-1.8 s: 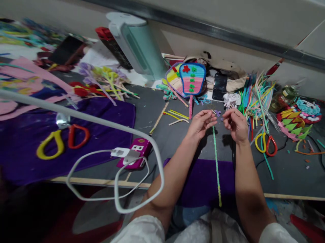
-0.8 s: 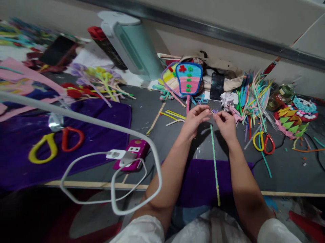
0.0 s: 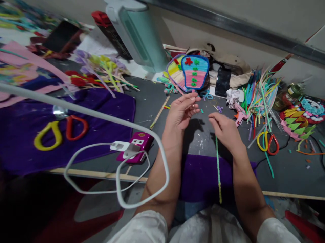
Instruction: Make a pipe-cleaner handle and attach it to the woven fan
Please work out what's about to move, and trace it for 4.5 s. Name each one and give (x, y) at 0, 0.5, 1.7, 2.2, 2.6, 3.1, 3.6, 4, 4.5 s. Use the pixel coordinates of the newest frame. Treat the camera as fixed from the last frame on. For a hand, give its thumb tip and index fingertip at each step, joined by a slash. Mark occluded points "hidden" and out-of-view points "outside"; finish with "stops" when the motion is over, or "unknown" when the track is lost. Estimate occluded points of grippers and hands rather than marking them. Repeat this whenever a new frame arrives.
thin silver wire: (207, 127) (215, 145) (212, 101) (217, 105) (220, 107) (220, 109) (221, 111) (221, 111) (220, 115)
left hand: (198, 98)/(197, 95) (202, 105)/(203, 99) (206, 100)/(203, 102) (212, 102)/(209, 104) (217, 103)/(214, 106) (217, 105)/(214, 107) (217, 109)/(216, 111) (216, 108)/(216, 110) (218, 112)/(217, 113)
right hand: (209, 120)/(206, 120) (232, 106)/(224, 113) (222, 109)/(223, 108) (228, 107)/(227, 102) (227, 107)/(225, 108) (227, 109)/(226, 111) (227, 109)/(227, 113) (228, 108)/(227, 112) (226, 111)/(227, 116)

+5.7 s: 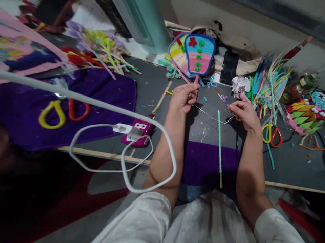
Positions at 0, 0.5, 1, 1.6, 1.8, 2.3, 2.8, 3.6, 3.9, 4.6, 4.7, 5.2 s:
thin silver wire: (211, 117) (211, 112) (211, 110) (214, 107) (215, 108) (215, 108) (212, 107) (217, 97) (217, 93) (216, 108) (215, 108) (212, 108)
left hand: (202, 86)/(199, 87) (195, 83)/(194, 82) (196, 82)/(195, 82) (198, 85)/(197, 84) (199, 87)/(198, 85) (201, 88)/(199, 86) (198, 89)/(196, 86) (205, 95)/(204, 94) (207, 96)/(206, 95) (205, 90)/(203, 88) (202, 89)/(200, 87) (195, 83)/(192, 80)
right hand: (229, 105)/(229, 109) (229, 104)/(229, 107) (229, 105)/(231, 105) (237, 100)/(238, 99) (237, 100)/(238, 98) (239, 101)/(240, 99) (238, 102)/(238, 100) (237, 101)/(235, 101) (236, 102)/(235, 102) (246, 97)/(243, 95) (243, 98)/(240, 95) (233, 100)/(234, 100)

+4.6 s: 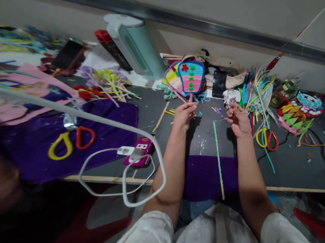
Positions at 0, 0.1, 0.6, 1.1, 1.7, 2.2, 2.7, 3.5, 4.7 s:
thin silver wire: (209, 120) (209, 121) (206, 120) (205, 121) (206, 121) (205, 121) (206, 122) (202, 136) (210, 164)
left hand: (198, 106)/(197, 104) (196, 105)/(194, 103) (188, 101)/(186, 99) (189, 101)/(187, 100) (189, 101)/(187, 100) (189, 101)/(187, 100) (189, 102)/(187, 100) (187, 103)/(186, 100) (208, 118)/(210, 117)
right hand: (233, 108)/(231, 106) (231, 109)/(229, 106) (224, 111)/(226, 111) (224, 112)/(224, 111) (224, 113)/(225, 113) (224, 112)/(226, 112) (224, 113)/(226, 114) (217, 122)/(221, 121) (227, 111)/(226, 111)

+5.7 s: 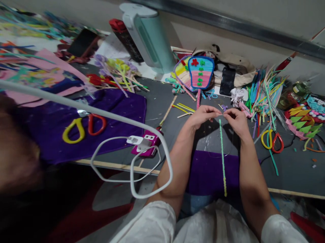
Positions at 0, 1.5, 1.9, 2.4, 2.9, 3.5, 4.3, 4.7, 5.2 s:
thin silver wire: (216, 157) (215, 153) (217, 151) (218, 151) (228, 140) (231, 132) (232, 128) stops
left hand: (220, 115)/(221, 114) (217, 111)/(215, 111) (216, 110)/(214, 110) (218, 110)/(216, 110) (219, 105)/(221, 109) (224, 111)/(226, 113) (224, 115)/(225, 113) (224, 115)/(224, 112) (223, 112)/(224, 111)
right hand: (225, 115)/(223, 116) (228, 111)/(227, 111) (233, 108)/(231, 107) (226, 111)/(223, 111) (240, 106)/(238, 107) (250, 105)/(248, 107) (253, 106)/(250, 107) stops

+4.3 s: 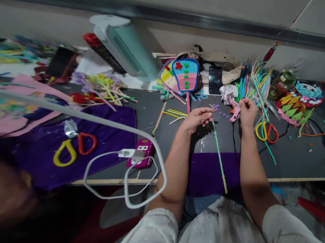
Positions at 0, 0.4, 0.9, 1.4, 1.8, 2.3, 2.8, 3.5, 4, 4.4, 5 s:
left hand: (214, 115)/(215, 112) (213, 114)/(214, 111) (212, 112)/(213, 110) (212, 122)/(216, 109) (212, 121)/(215, 111) (212, 115)/(211, 114) (210, 114)/(209, 112) (211, 113)/(209, 113) (210, 115)/(207, 115) (211, 121)/(208, 120) (212, 122)/(210, 120)

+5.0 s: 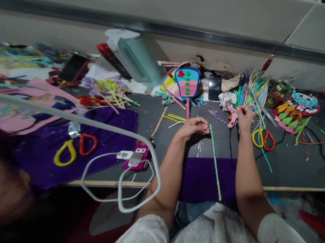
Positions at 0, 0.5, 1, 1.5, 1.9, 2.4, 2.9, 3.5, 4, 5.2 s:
thin silver wire: (222, 131) (223, 133) (224, 148) (215, 171) (212, 169) (211, 167) (211, 166) (211, 188) (182, 213) (156, 211)
blue-rimmed striped woven fan with flowers: (187, 83) (187, 83) (187, 83) (187, 83) (187, 83) (187, 83) (187, 83) (187, 83) (187, 83) (190, 40)
left hand: (209, 128)/(207, 126) (210, 131)/(208, 128) (208, 145)/(215, 132) (209, 124)/(208, 126) (208, 126)/(208, 127) (206, 126)/(208, 126) (205, 126)/(205, 125) (202, 133)/(203, 130) (187, 143)/(193, 140) (174, 148)/(182, 145)
right hand: (238, 108)/(237, 109) (238, 109)/(237, 110) (231, 112)/(232, 114) (215, 124)/(216, 125) (214, 125)/(213, 128) (212, 124)/(211, 126) (226, 111)/(227, 113) (211, 118)/(211, 119) (187, 109)/(190, 111) (187, 77)/(188, 79)

